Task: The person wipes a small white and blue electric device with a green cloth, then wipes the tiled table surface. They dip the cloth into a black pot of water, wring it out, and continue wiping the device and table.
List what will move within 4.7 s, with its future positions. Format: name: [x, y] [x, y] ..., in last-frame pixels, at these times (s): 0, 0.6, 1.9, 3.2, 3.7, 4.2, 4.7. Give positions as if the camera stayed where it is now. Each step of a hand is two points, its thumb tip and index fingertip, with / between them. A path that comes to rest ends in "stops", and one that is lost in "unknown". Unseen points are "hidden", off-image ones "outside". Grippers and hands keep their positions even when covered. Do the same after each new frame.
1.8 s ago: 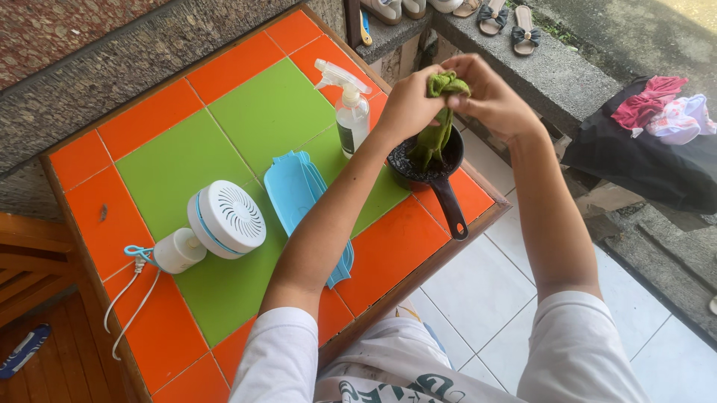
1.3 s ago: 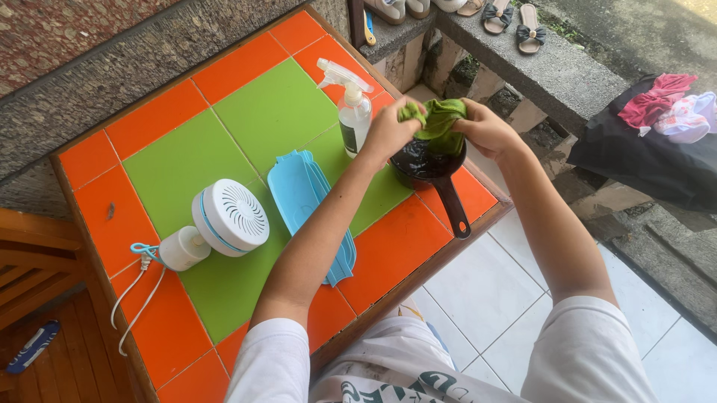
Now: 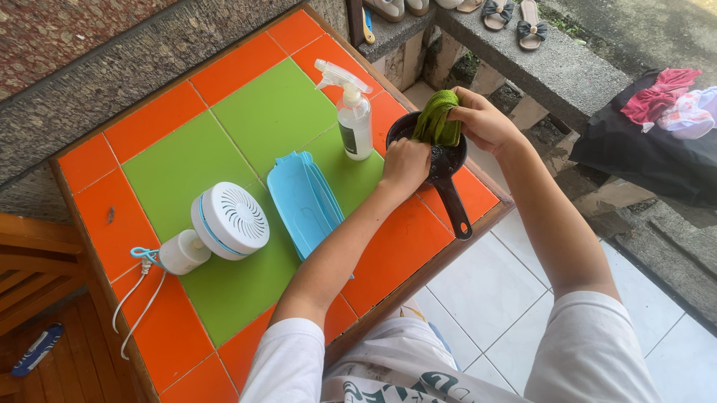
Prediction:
green cloth: [438, 119] [446, 117] [439, 128] [435, 139] [425, 131] [425, 140] hidden
left hand: [425, 156]/[423, 158] [428, 154]/[421, 145] [425, 110]/[439, 115] [437, 149]/[427, 140] [403, 122]/[434, 114] [427, 112]/[427, 109] [465, 120]/[481, 125]
right hand: [447, 114]/[441, 103] [461, 113]/[453, 100] [443, 104]/[431, 112] [425, 98]/[419, 101] [429, 91]/[423, 83] [436, 107]/[429, 96] [446, 98]/[434, 81]

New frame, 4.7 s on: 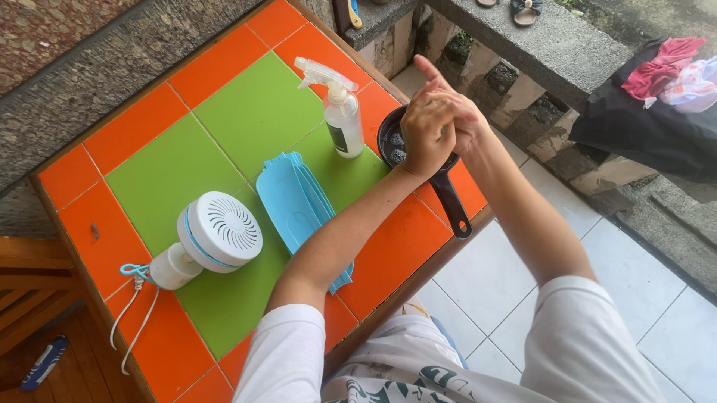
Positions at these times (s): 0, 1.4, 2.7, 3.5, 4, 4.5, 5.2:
green cloth: hidden hidden hidden hidden hidden [392, 115] [241, 176]
left hand: [453, 106]/[470, 111] [422, 147]/[419, 149] [448, 140]/[435, 141] [435, 137]/[433, 132] [409, 110]/[409, 116] [392, 124]/[392, 99] [236, 200]/[200, 176]
right hand: [432, 83]/[419, 64] [389, 120]/[383, 124] [391, 119]/[375, 114] [384, 102]/[376, 93] [400, 71]/[379, 78] [404, 99]/[395, 84] [257, 179]/[255, 166]

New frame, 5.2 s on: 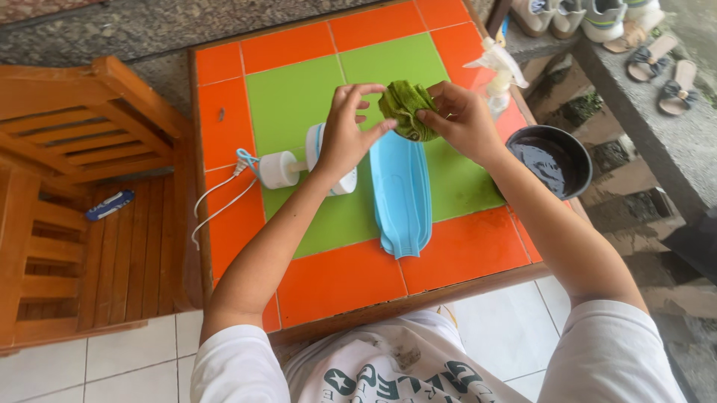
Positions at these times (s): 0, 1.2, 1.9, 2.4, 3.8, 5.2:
green cloth: [407, 109] [280, 168] [286, 183] [311, 161] [299, 158] [319, 215]
left hand: [395, 125]/[381, 91] [262, 152]/[255, 141] [250, 162]/[248, 164] [210, 161]/[215, 162] [189, 159]/[188, 160] [303, 186]/[306, 181]
right hand: [420, 116]/[423, 106] [293, 154]/[281, 131] [294, 154]/[284, 144] [380, 103]/[366, 95] [386, 113]/[383, 103] [358, 166]/[361, 144]

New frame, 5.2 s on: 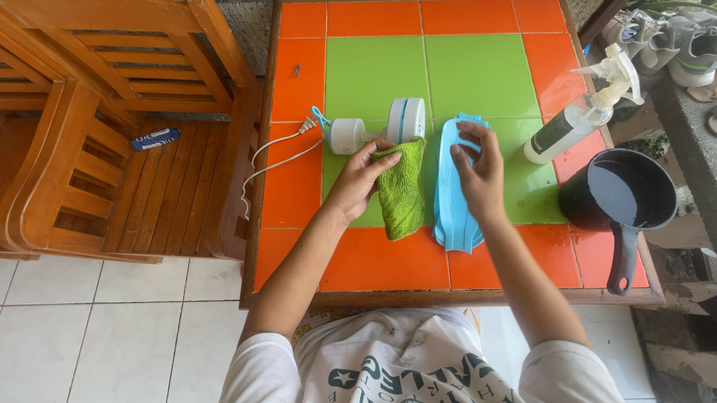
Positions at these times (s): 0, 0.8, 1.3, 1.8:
green cloth: [402, 188] [412, 189] [457, 216] [461, 219]
left hand: [396, 156]/[397, 152] [415, 184]/[418, 179] [447, 202]/[451, 199] [458, 197]/[452, 199]
right hand: [452, 149]/[462, 128] [465, 161]/[462, 155] [531, 128]/[556, 88] [484, 156]/[483, 146]

